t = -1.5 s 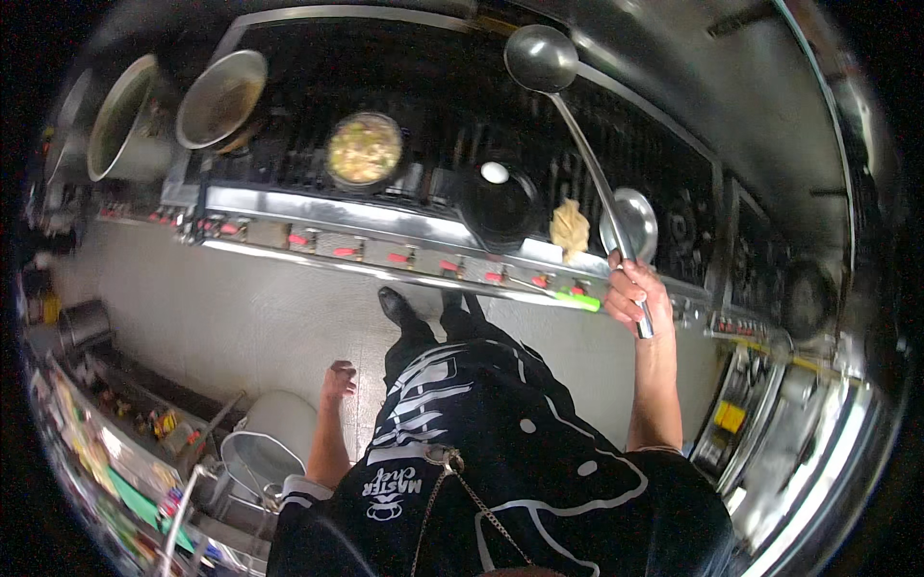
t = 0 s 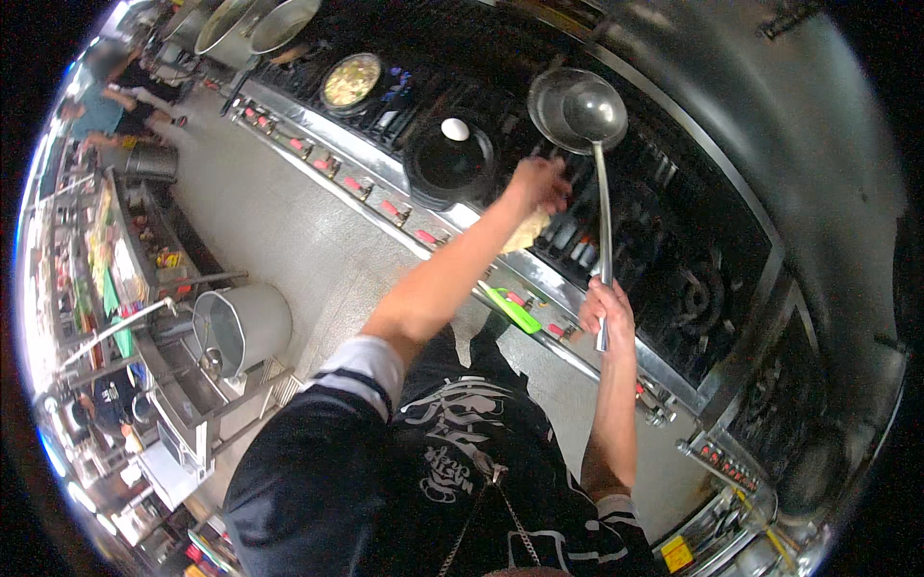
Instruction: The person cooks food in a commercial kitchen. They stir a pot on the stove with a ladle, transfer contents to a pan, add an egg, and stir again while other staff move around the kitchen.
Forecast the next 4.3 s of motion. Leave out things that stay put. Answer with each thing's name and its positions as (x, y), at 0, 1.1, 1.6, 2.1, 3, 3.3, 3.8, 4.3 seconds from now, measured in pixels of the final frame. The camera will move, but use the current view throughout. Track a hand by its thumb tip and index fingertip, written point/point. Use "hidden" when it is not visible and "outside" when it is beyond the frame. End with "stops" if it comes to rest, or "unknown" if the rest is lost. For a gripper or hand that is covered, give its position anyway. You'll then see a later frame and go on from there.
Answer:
long steel ladle: (602, 180) (233, 243) (269, 275) (277, 295) (295, 350) (309, 348) (295, 333) (283, 326)
white egg: (455, 130) (460, 129) (391, 150) (362, 249) (349, 251) (345, 229) (314, 230) (279, 224)
left hand: (559, 161)/(561, 176) (255, 360)/(253, 368) (271, 366)/(286, 373) (303, 362)/(309, 366) (304, 439)/(321, 445) (319, 426)/(333, 440) (319, 394)/(332, 413) (312, 380)/(326, 400)
right hand: (597, 281)/(595, 283) (465, 146)/(468, 118) (399, 161)/(394, 145) (361, 250)/(365, 245) (371, 252)/(348, 235) (357, 237)/(349, 218) (326, 233)/(323, 211) (293, 226)/(293, 202)

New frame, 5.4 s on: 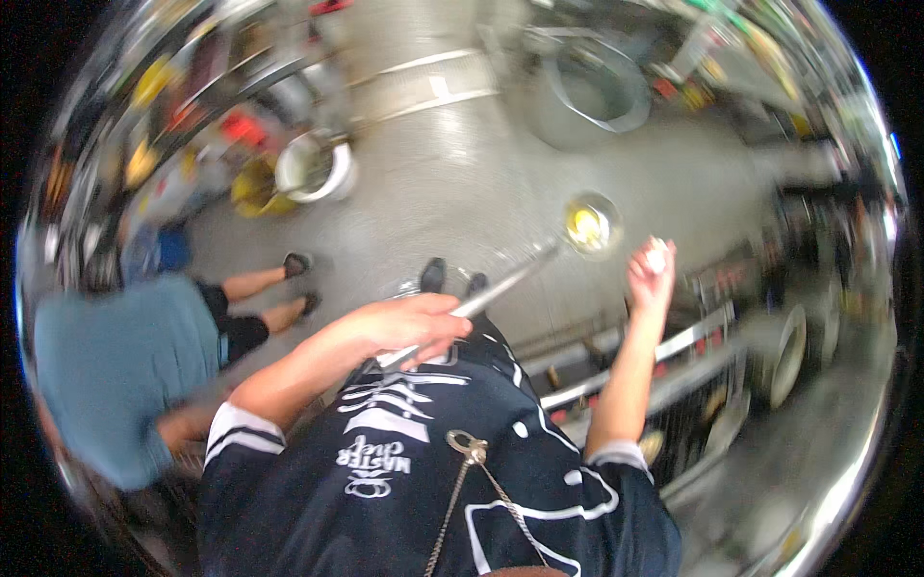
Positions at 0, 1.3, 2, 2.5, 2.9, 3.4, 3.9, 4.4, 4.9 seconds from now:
long steel ladle: (520, 274) (179, 369) (131, 362) (127, 324) (160, 267) (373, 359) (582, 445) (633, 491) (632, 498)
white egg: (655, 255) (346, 211) (120, 259) hidden hidden hidden hidden hidden hidden
left hand: (472, 328)/(459, 339) (203, 410)/(213, 414) (144, 390)/(148, 390) (134, 366)/(140, 372) (149, 317)/(150, 321) (297, 351)/(291, 357) (547, 445)/(525, 447) (565, 264)/(553, 260) (482, 183)/(480, 172)
right hand: (673, 244)/(655, 242) (369, 185)/(375, 196) (142, 253)/(150, 235) (335, 219)/(350, 216) (368, 334)/(378, 333) (364, 379)/(355, 349) (564, 429)/(556, 411) (612, 496)/(599, 496) (607, 501)/(593, 502)

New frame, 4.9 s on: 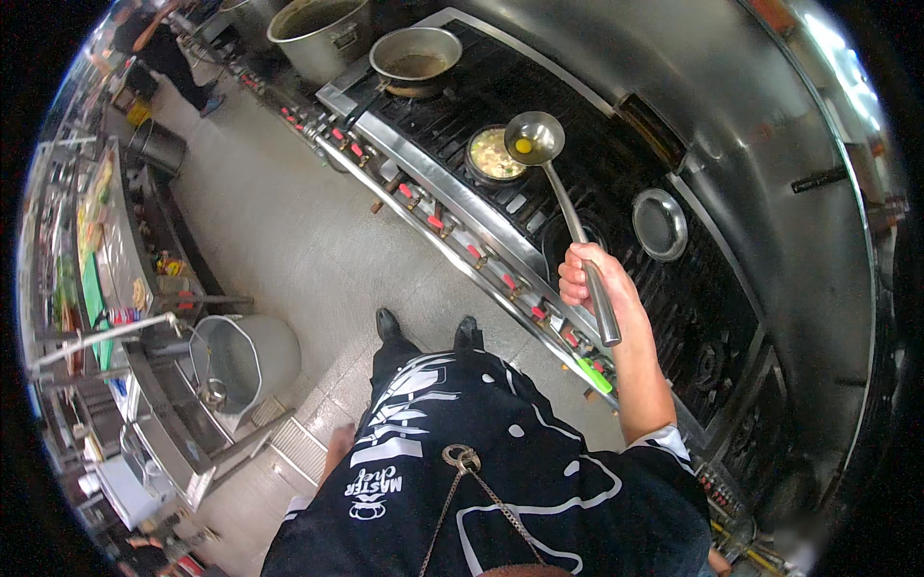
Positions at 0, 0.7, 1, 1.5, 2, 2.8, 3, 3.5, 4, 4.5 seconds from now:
long steel ladle: (563, 199) (538, 196) (554, 188) (495, 197) (464, 181) (470, 184) (470, 183) (455, 115) (440, 65) (484, 183)
left hand: (359, 425)/(353, 428) (319, 261)/(316, 267) (302, 284)/(298, 295) (313, 216)/(311, 223) (323, 201)/(319, 209) (322, 203)/(319, 212) (322, 206)/(318, 213) (317, 210)/(313, 218) (306, 206)/(302, 214) (327, 199)/(322, 206)
right hand: (577, 245)/(584, 266) (504, 267)/(506, 289) (508, 278)/(517, 291) (463, 263)/(447, 280) (427, 235)/(414, 255) (432, 243)/(422, 261) (436, 242)/(424, 259) (437, 175)/(417, 183) (382, 125)/(398, 138) (423, 244)/(411, 257)

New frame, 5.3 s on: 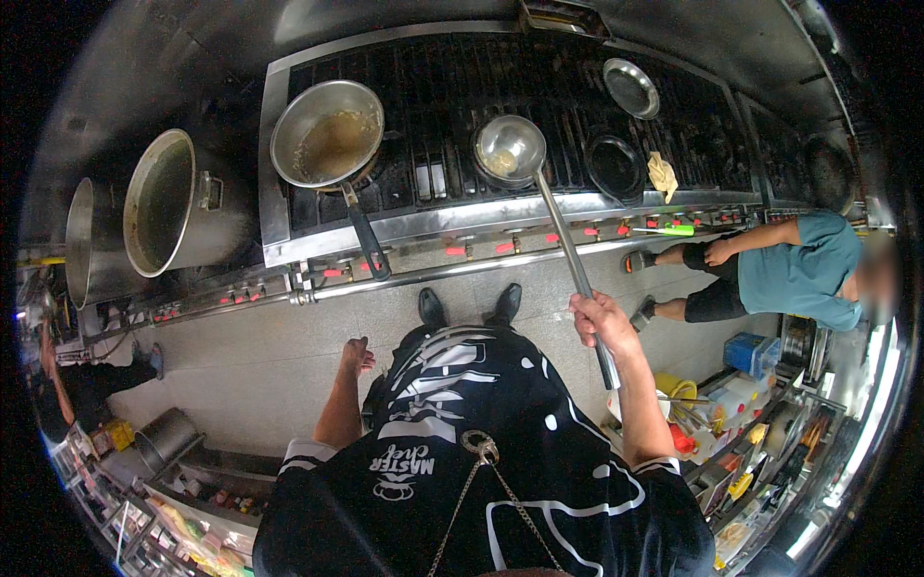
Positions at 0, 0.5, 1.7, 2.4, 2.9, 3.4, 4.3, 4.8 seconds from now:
long steel ladle: (559, 221) (540, 206) (665, 168) (649, 125) (639, 130) stops
left hand: (364, 335)/(368, 346) (359, 330)/(359, 337) (384, 335)/(385, 345) (423, 338)/(421, 326) (429, 295)/(427, 287) (468, 249)/(462, 245) (480, 249)/(471, 244) (533, 293)/(524, 285)
right hand: (575, 296)/(575, 310) (575, 280)/(573, 298) (649, 216)/(645, 228) (659, 178)/(664, 175) (651, 184)/(649, 176) (643, 176)/(644, 173) (643, 223)/(647, 221) (610, 501)/(604, 502)

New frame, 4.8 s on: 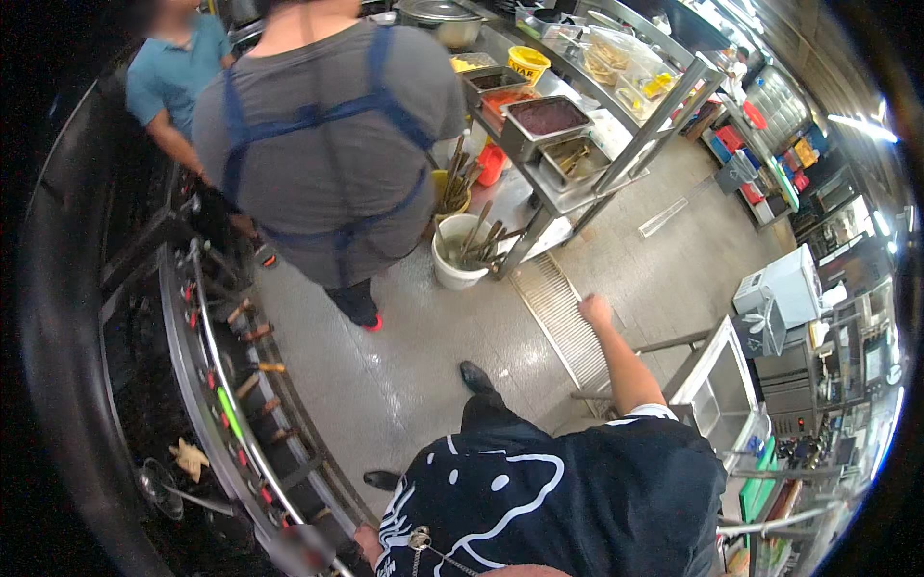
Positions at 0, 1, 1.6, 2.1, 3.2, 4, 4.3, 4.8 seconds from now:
yellow-green vegetable stems: hidden (573, 168) (571, 147) (595, 130) (590, 400) hidden hidden (697, 445)
left hand: (366, 513)/(363, 515) (418, 503)/(420, 510) (406, 484)/(409, 491) (399, 475)/(394, 475) (400, 389)/(394, 389) (463, 460)/(453, 459) (523, 437)/(511, 439) (720, 421)/(709, 423)
right hand: (583, 301)/(586, 304) (549, 164)/(551, 169) (570, 147)/(569, 151) (592, 140)/(593, 147) (586, 380)/(579, 389) (706, 438)/(701, 446) (693, 451)/(692, 454) (697, 460)/(697, 460)

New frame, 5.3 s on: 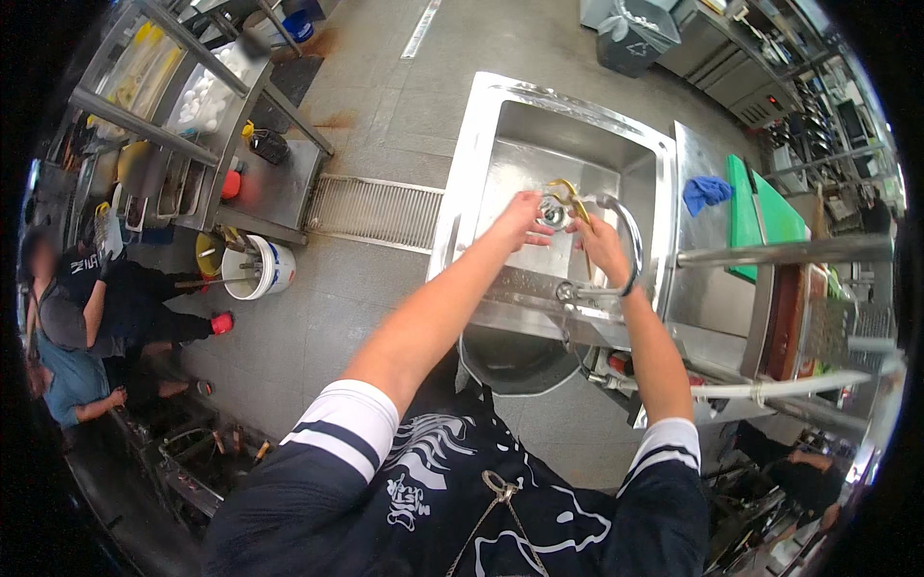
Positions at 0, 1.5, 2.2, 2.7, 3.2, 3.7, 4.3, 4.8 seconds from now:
yellow-green vegetable stems: (572, 199) (567, 186) (564, 190) (568, 191) (567, 205) (659, 207) (694, 255) (717, 213)
left hand: (538, 196)/(538, 199) (556, 193)/(558, 197) (561, 204)/(557, 209) (556, 179)/(565, 189) (550, 188)/(556, 201) (587, 264)/(579, 263) (591, 302)/(585, 295) (554, 207)/(547, 203)
right hand: (580, 223)/(573, 219) (556, 199)/(554, 193) (564, 207)/(562, 196) (561, 205)/(558, 196) (575, 214)/(569, 202) (651, 211)/(648, 208) (689, 256)/(685, 264) (714, 238)/(706, 226)

